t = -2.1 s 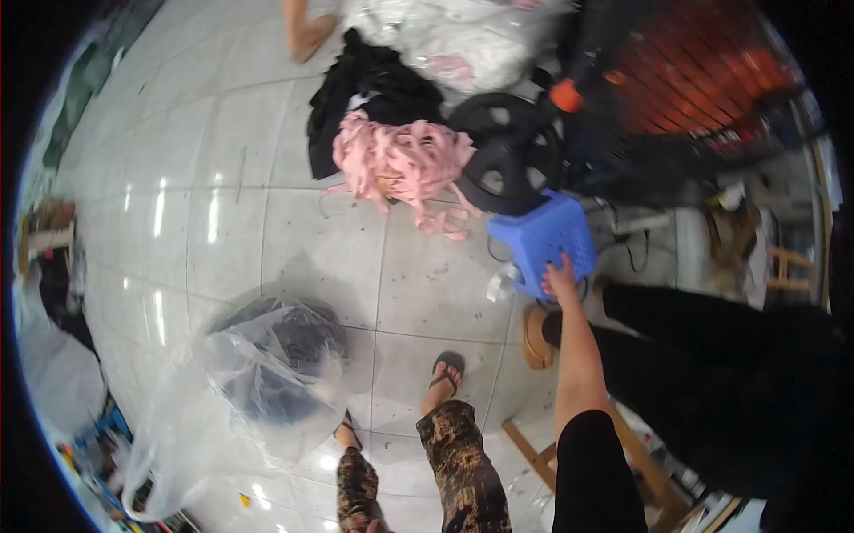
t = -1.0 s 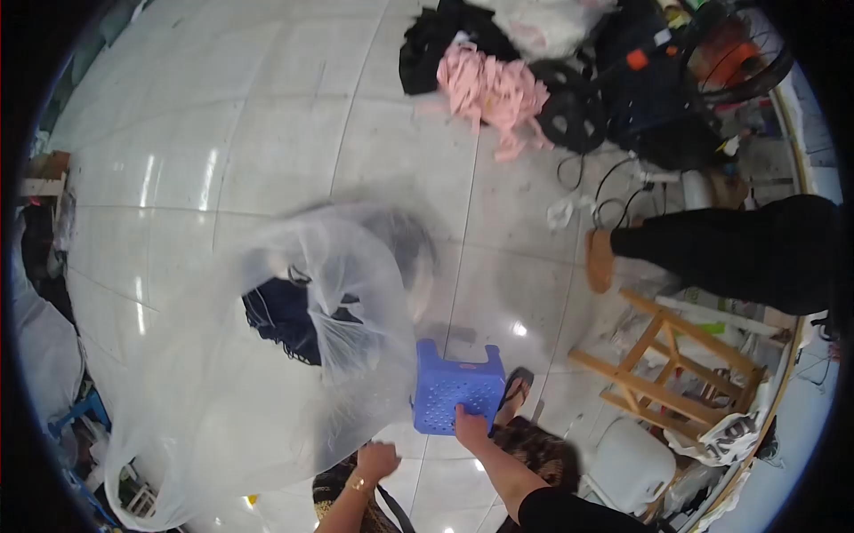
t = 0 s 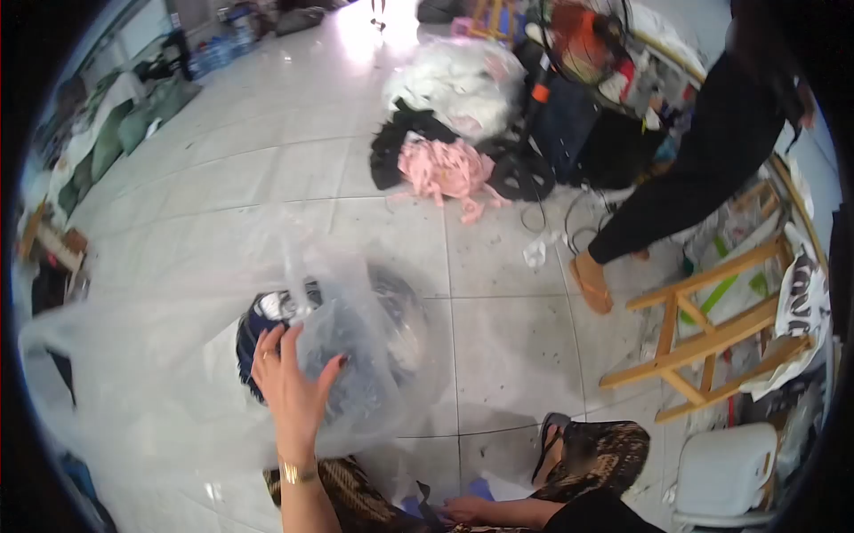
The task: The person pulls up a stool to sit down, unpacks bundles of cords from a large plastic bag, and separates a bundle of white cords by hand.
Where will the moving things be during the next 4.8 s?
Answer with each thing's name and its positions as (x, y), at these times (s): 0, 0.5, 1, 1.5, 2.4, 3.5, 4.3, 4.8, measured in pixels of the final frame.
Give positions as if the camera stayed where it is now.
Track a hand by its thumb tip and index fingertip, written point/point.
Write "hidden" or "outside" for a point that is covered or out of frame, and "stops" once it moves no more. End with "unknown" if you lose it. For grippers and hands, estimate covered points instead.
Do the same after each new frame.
large clear plastic bag: (254, 353) (292, 323) (304, 280) (325, 346) (309, 357) stops
left hand: (334, 366)/(299, 334) (439, 495)/(433, 467) (251, 494)/(195, 450) (261, 478)/(277, 477) unknown
right hand: (439, 525)/(434, 513) (431, 452)/(425, 432) (386, 390)/(392, 354) (454, 414)/(440, 406) unknown

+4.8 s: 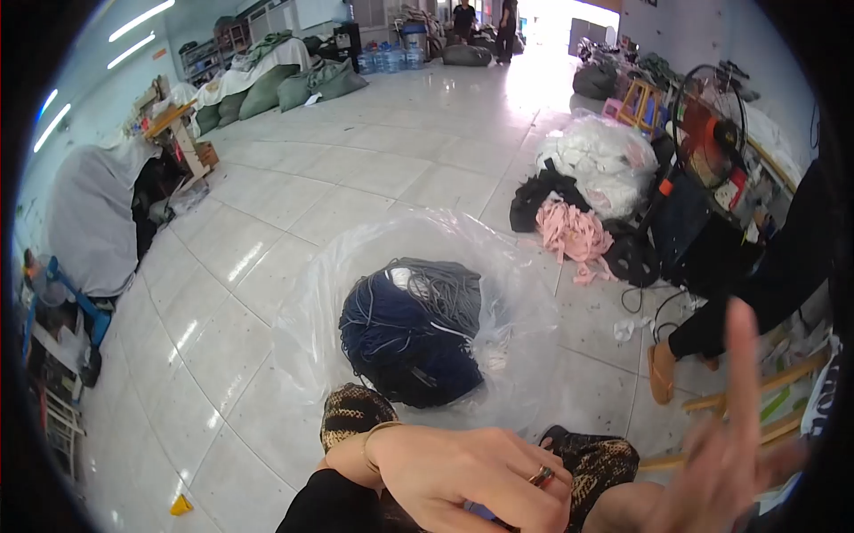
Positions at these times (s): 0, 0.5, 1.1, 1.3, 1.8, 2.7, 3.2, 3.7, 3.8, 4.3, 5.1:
large clear plastic bag: (414, 320) (414, 320) (414, 320) (414, 320) (374, 342) (355, 316) (360, 329) (345, 312) (339, 304) (319, 322) (406, 334)
grey cord bundle: (443, 290) (443, 290) (443, 290) (446, 293) (452, 300) (456, 312) (494, 351) (562, 402) stops
navy cord bundle: (394, 326) (394, 326) (394, 326) (394, 326) (394, 326) (394, 326) (394, 326) (372, 317) (378, 314) (488, 332) (496, 449)
left hand: outside outside outside (402, 364)/(427, 366) (311, 310)/(287, 274) (309, 271)/(271, 235) (314, 274)/(274, 237) (303, 279)/(269, 242) (303, 279)/(268, 243) (324, 276)/(287, 242) (405, 273)/(381, 235)
right hand: (778, 386)/(713, 316) (603, 446)/(612, 433) (599, 458)/(618, 450) (578, 459)/(597, 442) (408, 312)/(406, 302) (468, 341)/(469, 313) (500, 352)/(518, 314) (393, 347)/(404, 298) (410, 334)/(418, 298) (540, 369)/(570, 322) (501, 480)/(508, 466)

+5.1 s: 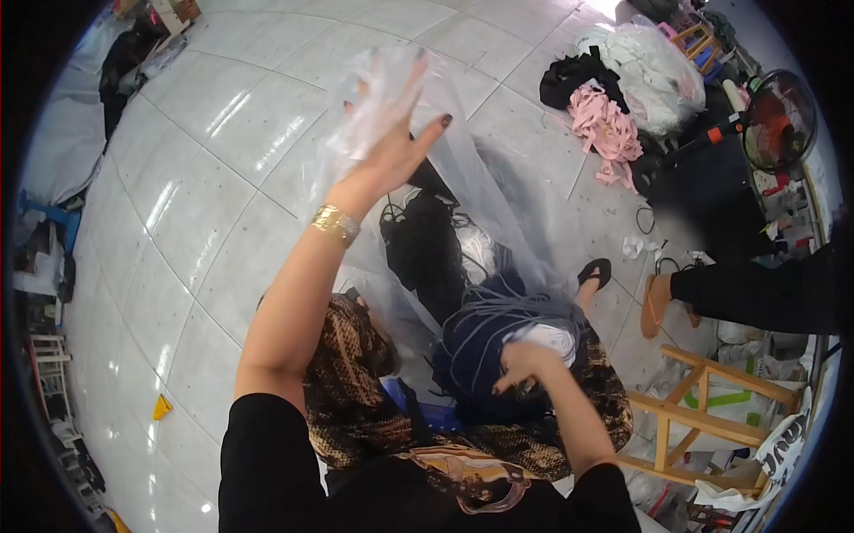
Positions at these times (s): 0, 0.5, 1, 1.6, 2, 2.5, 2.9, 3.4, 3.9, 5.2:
large clear plastic bag: (434, 200) (416, 156) (405, 136) (451, 205) (443, 217) (443, 217) (443, 217) (433, 199) (389, 242) (390, 167)
white cord bundle: (474, 251) (474, 251) (474, 251) (474, 251) (472, 255) (534, 333) (543, 376) (528, 364) (546, 391) (597, 408)
large black cord bundle: (430, 180) (430, 180) (445, 160) (511, 348) (530, 351) (616, 395) stops
small black cord bundle: (424, 253) (424, 253) (424, 253) (424, 253) (424, 253) (424, 253) (424, 253) (424, 253) (470, 321) (503, 388)
left hand: (455, 118)/(427, 59) (391, 124)/(366, 65) (406, 211)/(395, 151) (461, 152)/(438, 121) (433, 273)/(440, 220) (534, 406)/(533, 387) (513, 473)/(550, 443) (454, 220)/(450, 210) (386, 198)/(366, 191) (304, 221)/(297, 197)
right hand: (503, 389)/(510, 372) (535, 206)/(541, 204) (479, 195)/(492, 179) (545, 405)/(542, 373) (525, 407)/(536, 364) (531, 429)/(543, 421) (622, 445)/(631, 431) (440, 285)/(445, 254) (516, 380)/(520, 376) (514, 401)/(519, 381)

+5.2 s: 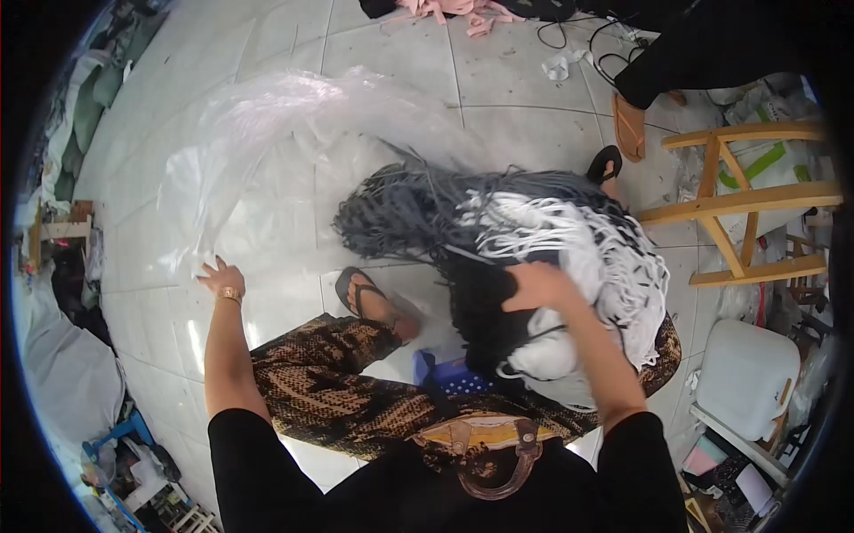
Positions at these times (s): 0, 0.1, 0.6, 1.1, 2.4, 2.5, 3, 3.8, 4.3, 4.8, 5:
large clear plastic bag: (287, 180) (287, 174) (293, 165) (282, 211) stops
white cord bundle: (580, 280) (580, 280) (578, 277) (681, 457) outside hidden hidden hidden hidden (526, 264) (514, 286)
small black cord bundle: (480, 304) (455, 299) (443, 310) (443, 310) (443, 310) (443, 310) (443, 310) (443, 310) (443, 310) (443, 310) hidden
left hand: (248, 281)/(232, 269) (277, 290)/(256, 272) (354, 52)/(377, 68) outside unknown
right hand: (507, 308)/(506, 281) (470, 299)/(478, 271) (499, 344)/(496, 310) (584, 380)/(595, 363) unknown

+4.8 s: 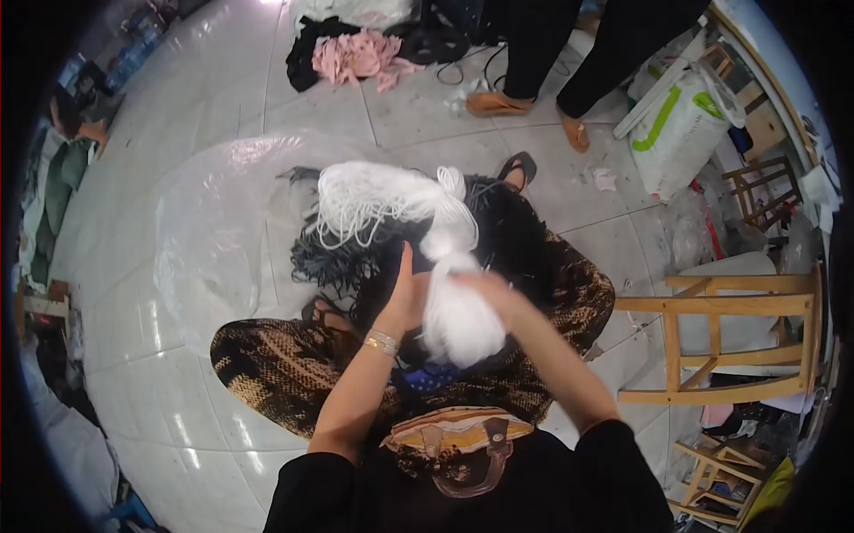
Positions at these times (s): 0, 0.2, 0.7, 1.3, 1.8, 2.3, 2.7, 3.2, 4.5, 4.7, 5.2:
white cord bundle: (434, 240) (415, 243) (374, 230) stops
left hand: (408, 243)/(460, 265) (399, 219)/(459, 225) (309, 205)/(399, 183) (369, 240)/(437, 240) (376, 238)/(394, 215) (393, 263)/(412, 222) (394, 268)/(411, 225) (400, 273)/(410, 223) stops
right hand: (448, 275)/(443, 275) (436, 334)/(436, 285) (444, 329)/(437, 294) (456, 272)/(454, 267) (471, 247)/(468, 248) (420, 260)/(423, 251) (427, 273)/(424, 264) (422, 264)/(423, 256) (430, 272)/(433, 268) (430, 270)/(434, 267) (430, 261)/(431, 258)

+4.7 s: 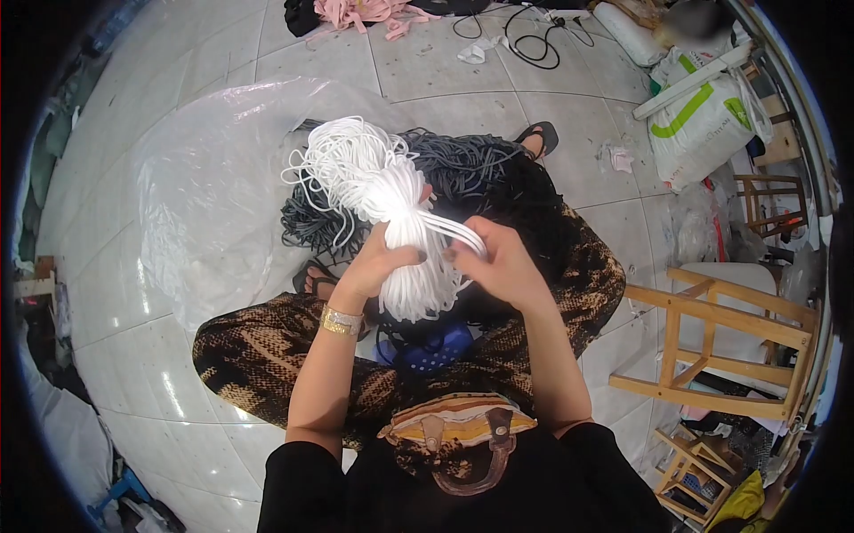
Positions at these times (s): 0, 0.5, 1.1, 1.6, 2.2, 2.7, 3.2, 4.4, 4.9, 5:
right hand: (453, 256)/(457, 253) (453, 245)/(453, 241) (451, 242)/(451, 232) (451, 243)/(452, 238) (447, 255)/(449, 247) (448, 250)/(448, 238) (451, 243)/(448, 232) (447, 249)/(441, 239) (456, 248)/(447, 240) (459, 246)/(449, 237)

